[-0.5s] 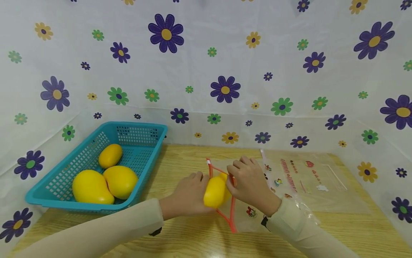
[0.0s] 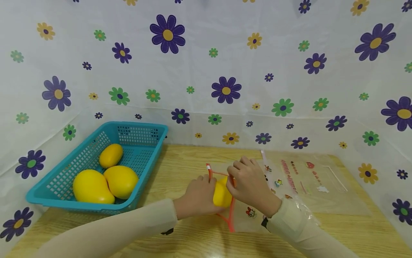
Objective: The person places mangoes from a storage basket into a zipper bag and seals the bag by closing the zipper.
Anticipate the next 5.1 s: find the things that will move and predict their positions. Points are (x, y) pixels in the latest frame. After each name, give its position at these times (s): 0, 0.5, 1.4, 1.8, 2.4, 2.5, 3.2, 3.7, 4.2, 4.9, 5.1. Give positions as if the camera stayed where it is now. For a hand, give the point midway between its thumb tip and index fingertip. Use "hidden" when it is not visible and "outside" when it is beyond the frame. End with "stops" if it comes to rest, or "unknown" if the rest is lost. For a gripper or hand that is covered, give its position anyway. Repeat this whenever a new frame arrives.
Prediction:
large yellow mango: (222, 192) (224, 196) (222, 201) (233, 201) stops
left hand: (212, 192) (214, 196) (209, 196) (217, 198) (214, 194) (210, 191) (171, 152) (154, 135) (139, 130) (131, 133) (129, 135)

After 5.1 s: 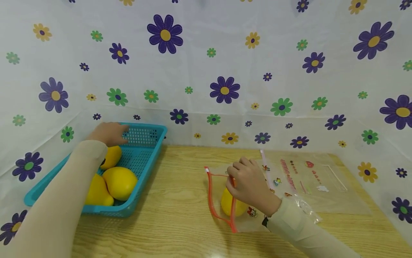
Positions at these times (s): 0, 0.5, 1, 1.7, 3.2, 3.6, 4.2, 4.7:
small yellow mango: (111, 156) (111, 156) (111, 156) (113, 156) (115, 155) (118, 154) (130, 152) (132, 152)
left hand: (128, 136) (122, 139) (127, 138) (122, 144) (114, 155) (116, 154) (127, 150) (132, 147)

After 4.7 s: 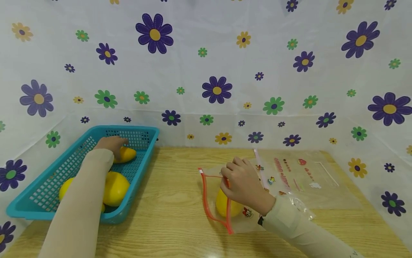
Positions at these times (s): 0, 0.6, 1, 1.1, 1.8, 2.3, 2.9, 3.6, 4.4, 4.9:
small yellow mango: (123, 156) (123, 155) (128, 155) (129, 156) (131, 156) (131, 156) (131, 149) (131, 143) (137, 142) (150, 147)
left hand: (123, 150) (117, 153) (125, 155) (125, 156) (129, 156) (129, 154) (128, 149) (127, 146) (131, 145) (145, 149)

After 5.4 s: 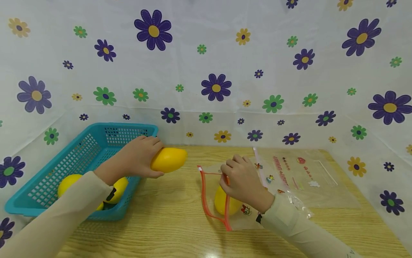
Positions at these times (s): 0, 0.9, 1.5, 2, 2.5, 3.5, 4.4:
large yellow mango: (227, 199) (227, 199) (227, 199) (227, 199) (236, 199) hidden hidden
small yellow mango: (167, 160) (186, 182) (198, 203) (200, 206) (207, 201) (226, 202) (229, 200)
left hand: (160, 160) (177, 180) (187, 198) (190, 202) (195, 197) (212, 189) (209, 184)

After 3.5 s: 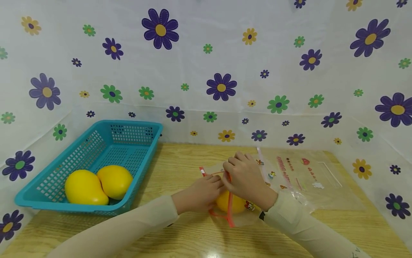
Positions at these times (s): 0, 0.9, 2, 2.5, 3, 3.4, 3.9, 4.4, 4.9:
large yellow mango: hidden hidden (255, 189) (256, 189) (254, 187) (252, 185) (250, 183) (248, 182) (246, 180)
small yellow mango: (230, 201) (233, 199) (230, 198) (232, 198) (231, 198) (228, 194) (227, 195) (229, 193) (231, 191)
clear cartoon-print bag with red zipper: (254, 193) (254, 194) (253, 195) (253, 196) (251, 196) (250, 196) (248, 196) (246, 195) (243, 195)
left hand: (216, 188) (212, 183) (202, 172) (201, 171) (201, 171) (199, 171) (198, 176) (193, 184) (196, 181)
right hand: (219, 169) (220, 169) (216, 177) (214, 183) (218, 180) (211, 190) (209, 191) (209, 199) (209, 201)

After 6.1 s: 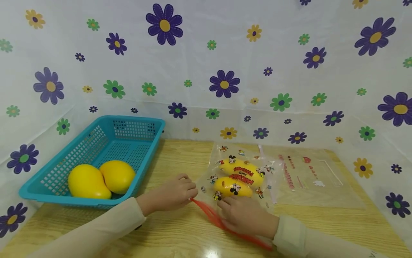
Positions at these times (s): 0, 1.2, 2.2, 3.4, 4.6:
left hand: (188, 192) (189, 184) (186, 180) (187, 182) (187, 184)
right hand: (211, 206) (205, 190) (193, 185) (203, 191) (203, 190)

